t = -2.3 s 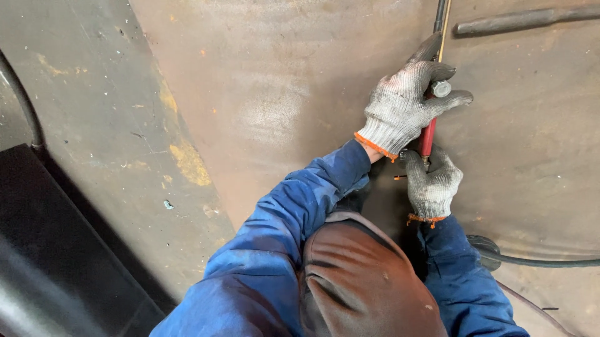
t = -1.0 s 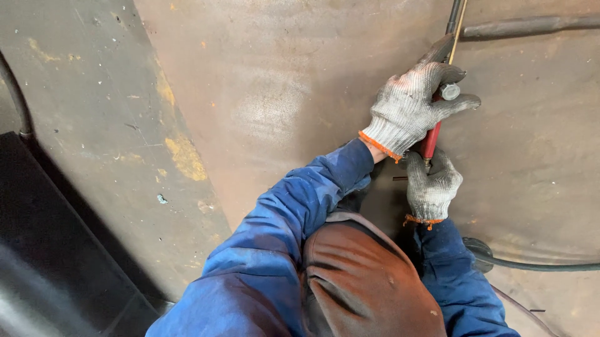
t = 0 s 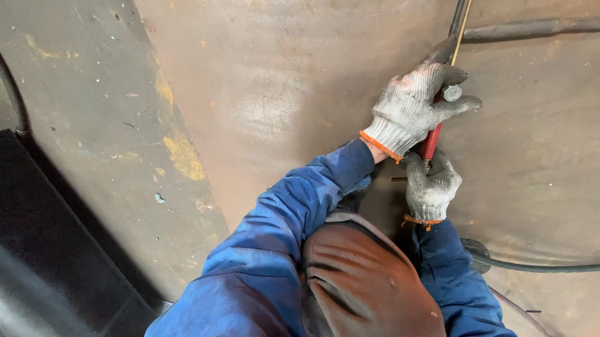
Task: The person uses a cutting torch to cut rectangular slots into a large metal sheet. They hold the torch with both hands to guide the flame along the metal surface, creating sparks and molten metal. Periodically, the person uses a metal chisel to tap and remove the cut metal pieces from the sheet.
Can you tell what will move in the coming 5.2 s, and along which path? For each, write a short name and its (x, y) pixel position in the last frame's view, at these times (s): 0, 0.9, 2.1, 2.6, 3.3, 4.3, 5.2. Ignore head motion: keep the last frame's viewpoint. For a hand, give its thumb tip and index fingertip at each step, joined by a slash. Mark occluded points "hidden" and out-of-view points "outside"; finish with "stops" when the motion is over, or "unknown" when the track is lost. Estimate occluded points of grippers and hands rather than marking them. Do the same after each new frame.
cutting torch with red handle: (449, 94) (449, 92) (497, 93) outside outside outside outside
long metal chisel: (540, 28) (540, 28) (540, 28) (591, 19) outside outside outside
left hand: (476, 107)/(460, 76) (475, 106)/(460, 76) (518, 108)/(548, 58) (504, 49)/(506, 41) (350, 5)/(342, 0) (331, 1)/(309, 6) outside
right hand: (412, 157)/(418, 148) (413, 155)/(420, 148) (444, 161)/(448, 149) (540, 173)/(550, 156) (523, 167)/(532, 153) (519, 170)/(528, 153) (517, 171)/(523, 151)

